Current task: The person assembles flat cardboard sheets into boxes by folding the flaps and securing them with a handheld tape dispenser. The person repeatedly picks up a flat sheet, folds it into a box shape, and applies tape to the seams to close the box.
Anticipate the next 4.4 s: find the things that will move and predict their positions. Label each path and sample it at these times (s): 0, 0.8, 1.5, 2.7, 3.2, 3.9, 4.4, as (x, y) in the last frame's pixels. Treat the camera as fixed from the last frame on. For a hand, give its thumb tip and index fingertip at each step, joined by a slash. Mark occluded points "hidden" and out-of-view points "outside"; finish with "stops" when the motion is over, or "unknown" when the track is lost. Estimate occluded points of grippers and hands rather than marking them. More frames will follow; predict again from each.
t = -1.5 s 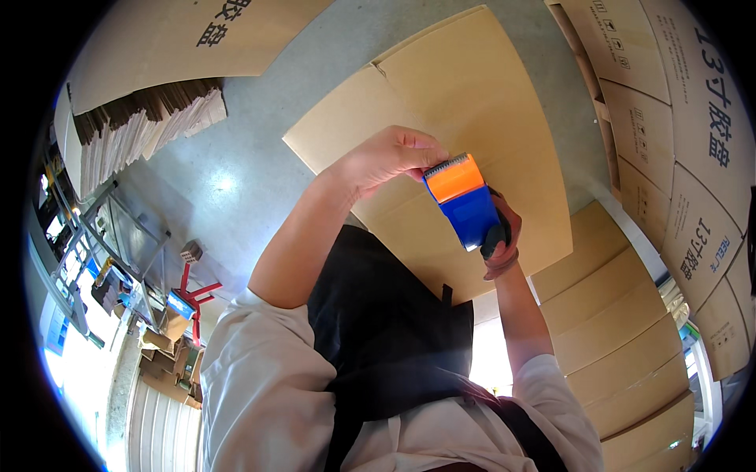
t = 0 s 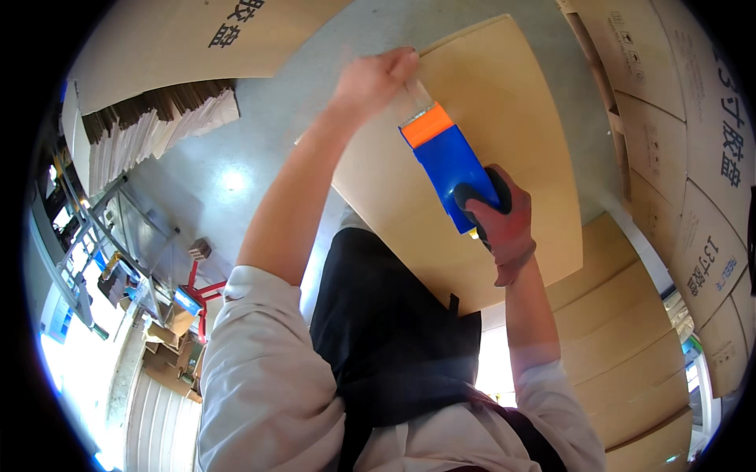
blue and orange tape dispenser: (449, 165) (496, 259) (496, 257) (532, 341) (493, 284) (545, 266) (572, 464)
brown cardboard box: (461, 159) (447, 168) (456, 175) (476, 202) (455, 183) (467, 165) (624, 413)
left hand: (406, 55)/(404, 47) (367, 53)/(367, 64) (404, 41)/(391, 51) (482, 155)/(495, 115) (502, 231)/(526, 215) (370, 36)/(362, 19) (683, 349)/(714, 123)
right hand: (460, 200)/(472, 173) (500, 291)/(516, 260) (503, 289)/(513, 261) (529, 353)/(536, 346) (506, 269)/(502, 272) (534, 266)/(529, 271) (561, 461)/(569, 449)

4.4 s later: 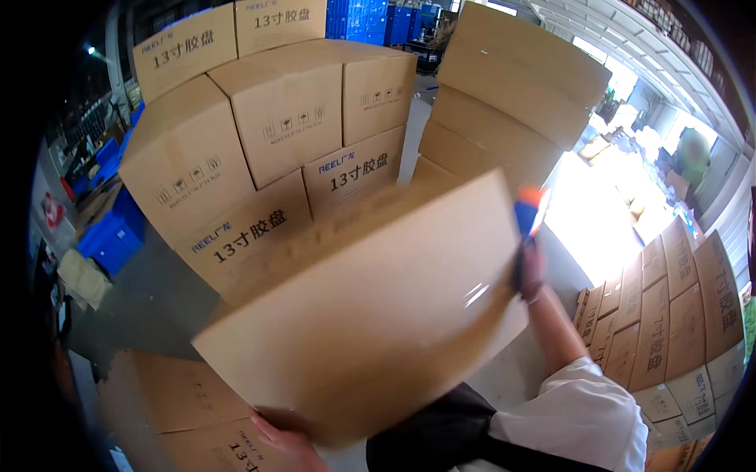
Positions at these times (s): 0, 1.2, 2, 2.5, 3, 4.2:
blue and orange tape dispenser: (526, 216) (687, 51) (664, 87) (581, 242) (413, 244) (264, 369)
brown cardboard box: (372, 307) (566, 1) (550, 15) (550, 15) (550, 15) hidden
brown cardboard box: (195, 419) (195, 419) (195, 419) (195, 419) (195, 419) (159, 444)
left hand: (260, 419)/(250, 405) outside outside (371, 189)/(364, 189) (349, 424)/(345, 419) outside
right hand: (521, 240)/(514, 235) (676, 35)/(684, 41) (655, 79)/(656, 81) (574, 215)/(566, 220) (428, 229)/(411, 243) (254, 367)/(261, 364)

